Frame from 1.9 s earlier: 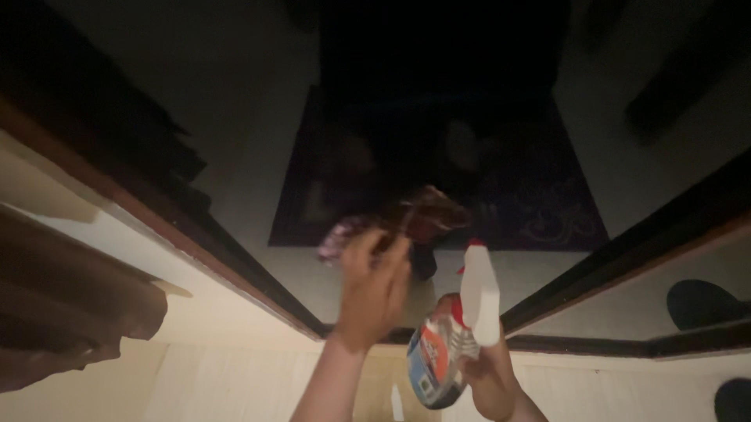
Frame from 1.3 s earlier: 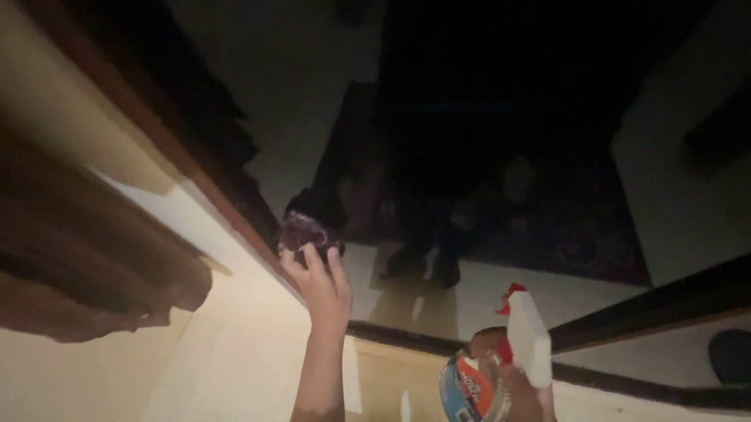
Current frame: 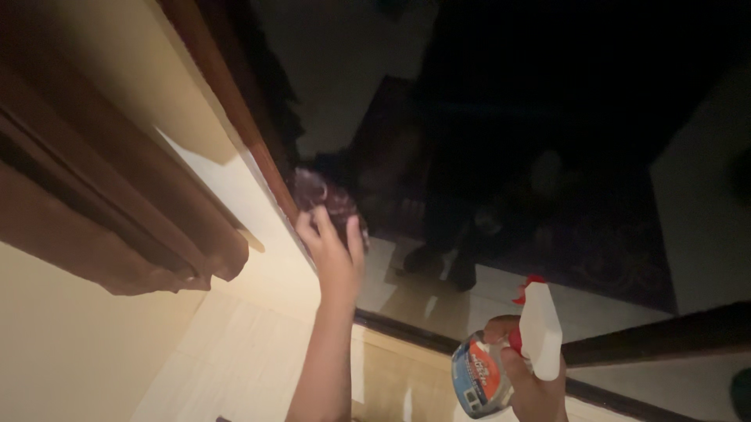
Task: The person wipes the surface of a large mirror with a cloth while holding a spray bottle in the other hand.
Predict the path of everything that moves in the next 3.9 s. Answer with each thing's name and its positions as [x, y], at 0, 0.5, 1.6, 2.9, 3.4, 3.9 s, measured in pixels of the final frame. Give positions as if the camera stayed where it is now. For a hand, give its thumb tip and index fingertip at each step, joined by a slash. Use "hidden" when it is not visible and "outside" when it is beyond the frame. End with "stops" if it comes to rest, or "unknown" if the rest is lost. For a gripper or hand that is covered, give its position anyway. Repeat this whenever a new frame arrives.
maroon striped cloth: [330, 209] [318, 111] [321, 198] [477, 223] [318, 186] [365, 245]
spray bottle with white and red trigger: [509, 352] [515, 361] [516, 372] [515, 379] [504, 381] [486, 372]
left hand: [354, 218]/[319, 198] [353, 147]/[297, 112] [350, 216]/[327, 185] [500, 256]/[493, 228] [359, 198]/[310, 160] [383, 270]/[366, 231]
right hand: [507, 356]/[502, 331] [512, 362]/[527, 311] [511, 382]/[525, 326] [510, 386]/[526, 333] [502, 381]/[516, 339] [478, 374]/[492, 325]

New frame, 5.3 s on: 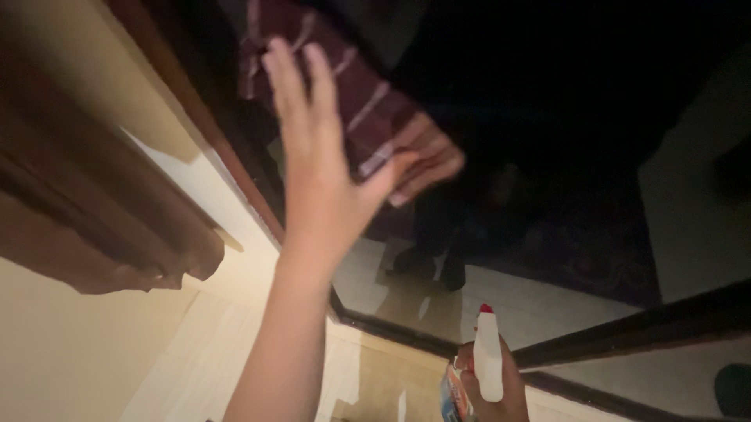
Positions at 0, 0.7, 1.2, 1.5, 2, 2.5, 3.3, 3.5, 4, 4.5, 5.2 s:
maroon striped cloth: [345, 100] [410, 183] [457, 252] [469, 156] [504, 272] [736, 257] [482, 192] [412, 201] [347, 187] [355, 234] [349, 243]
spray bottle with white and red trigger: [475, 373] [512, 378] [540, 399] [549, 411] outside [574, 418] [529, 384] [514, 371] [488, 352] [483, 326] [482, 310]
left hand: [413, 159]/[311, 58] [462, 213]/[373, 145] [498, 273]/[436, 224] [521, 207]/[441, 126] [524, 297]/[521, 258] [671, 288]/outside [510, 244]/[500, 176] [444, 234]/[404, 170] [390, 219]/[331, 155] [383, 257]/[349, 215] [384, 260]/[349, 217]
right hand: [471, 377]/[476, 328] [506, 375]/[530, 339] [531, 394]/[562, 356] [541, 406]/[569, 370] [569, 419]/[605, 384] [570, 414]/[601, 380] [526, 381]/[551, 345] [548, 349]/[529, 329] [479, 358]/[501, 315] [472, 333]/[490, 285] [476, 319]/[476, 249]

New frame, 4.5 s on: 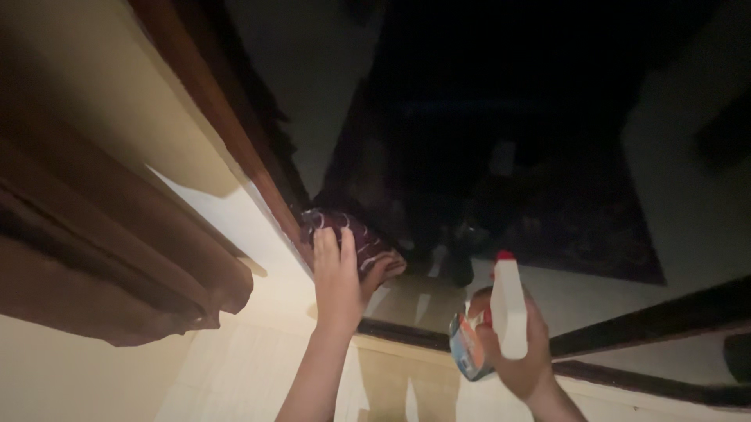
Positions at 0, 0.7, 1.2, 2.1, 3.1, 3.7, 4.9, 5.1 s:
maroon striped cloth: [353, 241] [349, 251] [312, 172] [347, 243] [281, 142] [305, 177] [344, 232] [331, 209]
spray bottle with white and red trigger: [490, 319] [489, 303] [493, 306] [510, 314] [523, 323] [490, 311] [479, 314] [479, 315]
left hand: [384, 262]/[345, 224] [385, 265]/[346, 226] [370, 212]/[277, 146] [393, 254]/[324, 209] [341, 194]/[263, 107] [358, 207]/[288, 143] [383, 248]/[331, 207] [372, 229]/[301, 180]
right hand: [480, 327]/[493, 277] [484, 312]/[476, 243] [482, 318]/[477, 252] [504, 311]/[503, 251] [511, 322]/[518, 264] [477, 306]/[486, 251] [465, 304]/[479, 261] [465, 301]/[480, 259]

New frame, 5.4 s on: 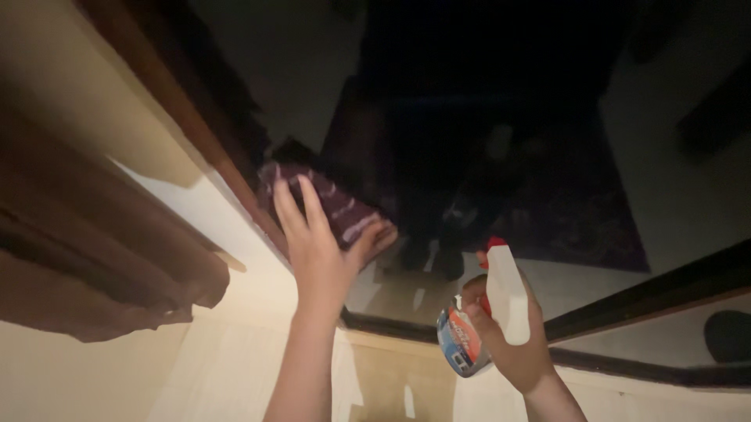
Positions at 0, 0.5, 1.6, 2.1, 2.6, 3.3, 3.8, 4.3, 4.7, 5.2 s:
maroon striped cloth: [329, 209] [327, 216] [316, 252] [275, 149] [344, 225] [402, 246] [241, 98] [292, 192] [329, 180] [331, 67]
spray bottle with white and red trigger: [483, 313] [480, 301] [351, 274] [455, 345] [482, 348] [501, 347] [495, 350] [493, 346] [487, 350] [496, 350]
left hand: [375, 228]/[302, 179] [373, 238]/[313, 192] [359, 272]/[338, 246] [315, 158]/[266, 119] [375, 236]/[358, 205] [429, 269]/[423, 244] [282, 132]/[224, 75] [332, 204]/[288, 169] [388, 211]/[342, 166] [401, 147]/[343, 72]
right hand: [469, 303]/[483, 258] [467, 290]/[465, 241] [324, 288]/[329, 230] [431, 353]/[431, 298] [469, 349]/[472, 303] [487, 339]/[498, 299] [484, 340]/[490, 302] [479, 342]/[488, 302] [476, 339]/[485, 301] [485, 338]/[492, 303]

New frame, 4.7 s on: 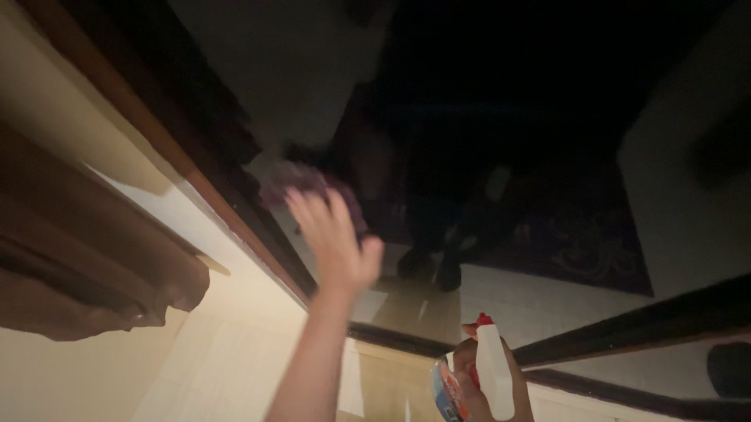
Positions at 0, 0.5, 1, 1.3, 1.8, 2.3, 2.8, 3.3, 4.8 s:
maroon striped cloth: [315, 204] [307, 104] [368, 257] [370, 105] [374, 251] [492, 283] [643, 188] [572, 290] [549, 270]
spray bottle with white and red trigger: [474, 376] [484, 376] [498, 383] [502, 387] [524, 405] [547, 415] outside outside outside
left hand: [374, 236]/[328, 190] [378, 182]/[320, 108] [410, 287]/[382, 254] [445, 189]/[398, 105] [427, 282]/[394, 248] [523, 321]/[525, 287] [670, 252]/[705, 203] [574, 311]/[618, 294] [555, 307]/[615, 296]
right hand: [463, 364]/[473, 325] [472, 363]/[481, 327] [488, 378]/[500, 335] [498, 365]/[509, 339] [518, 393]/[536, 361] [539, 414]/[565, 371] [560, 419]/[587, 388] outside/[594, 392] [543, 412]/[573, 385]

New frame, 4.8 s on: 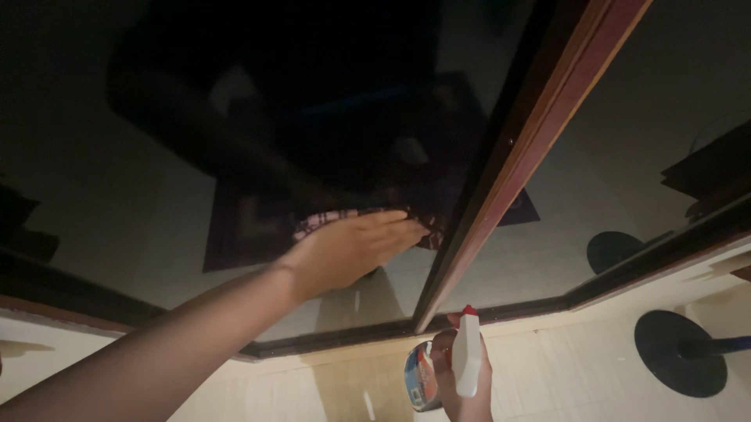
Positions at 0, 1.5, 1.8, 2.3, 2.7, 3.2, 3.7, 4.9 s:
maroon striped cloth: [366, 227] [395, 267] [354, 260] [142, 284] [134, 292] [133, 299] [35, 251] [100, 296]
spray bottle with white and red trigger: [446, 363] [449, 357] [437, 349] [394, 347] [364, 361] [346, 383] [349, 396] [345, 362]
left hand: [383, 260]/[426, 230] [411, 291]/[430, 266] [361, 285]/[389, 249] [190, 278]/[118, 263] [179, 292]/[114, 281] [176, 309]/[124, 291] [120, 273]/[17, 231] [175, 298]/[65, 276]
right hand: [434, 354]/[452, 318] [453, 307]/[442, 304] [424, 301]/[419, 293] [375, 307]/[380, 292] [359, 342]/[375, 313] [337, 372]/[358, 332] [341, 387]/[359, 349] [338, 358]/[348, 316]

